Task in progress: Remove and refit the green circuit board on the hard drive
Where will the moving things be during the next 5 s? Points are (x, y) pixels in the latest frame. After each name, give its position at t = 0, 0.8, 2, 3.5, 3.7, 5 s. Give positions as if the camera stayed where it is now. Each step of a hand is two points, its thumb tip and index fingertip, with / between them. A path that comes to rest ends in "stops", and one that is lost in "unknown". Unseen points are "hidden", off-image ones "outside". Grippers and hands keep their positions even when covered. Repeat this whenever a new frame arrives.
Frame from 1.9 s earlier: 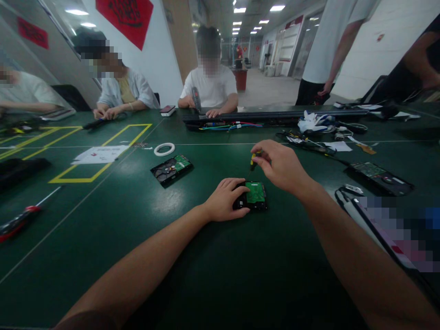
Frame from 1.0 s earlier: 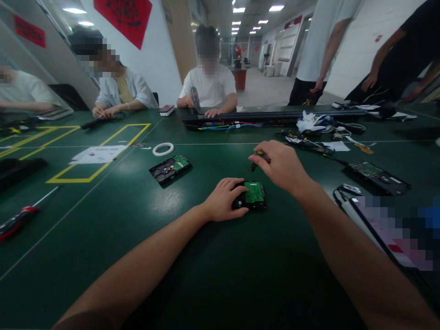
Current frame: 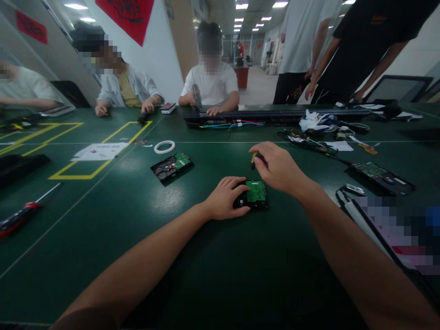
right hand: (256, 159)/(249, 154) (248, 158)/(258, 155) (252, 158)/(250, 155) (248, 158)/(251, 155) (253, 158)/(245, 150) (249, 157)/(250, 150)

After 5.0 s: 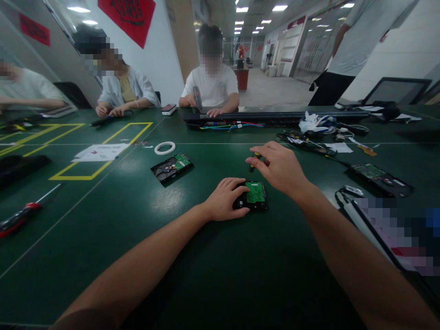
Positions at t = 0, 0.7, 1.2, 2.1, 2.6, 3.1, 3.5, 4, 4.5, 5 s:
right hand: (249, 158)/(249, 152) (256, 156)/(247, 156) (258, 159)/(248, 159) (258, 161)/(245, 158) (252, 161)/(251, 160) (260, 161)/(250, 161) (252, 160)/(251, 161) (252, 159)/(246, 153) (258, 160)/(247, 154) (257, 160)/(253, 159)

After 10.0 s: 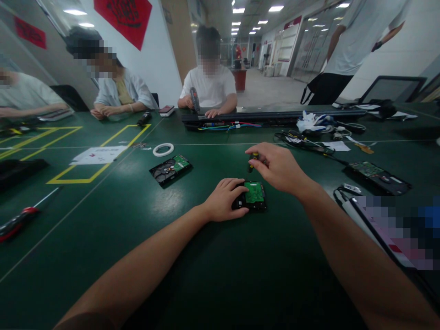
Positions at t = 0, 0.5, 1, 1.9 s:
black and yellow screwdriver: (252, 164) (252, 165) (253, 164) (302, 134)
right hand: (253, 161)/(246, 156) (252, 160)/(248, 160) (252, 162)/(247, 156) (295, 137)/(294, 131)

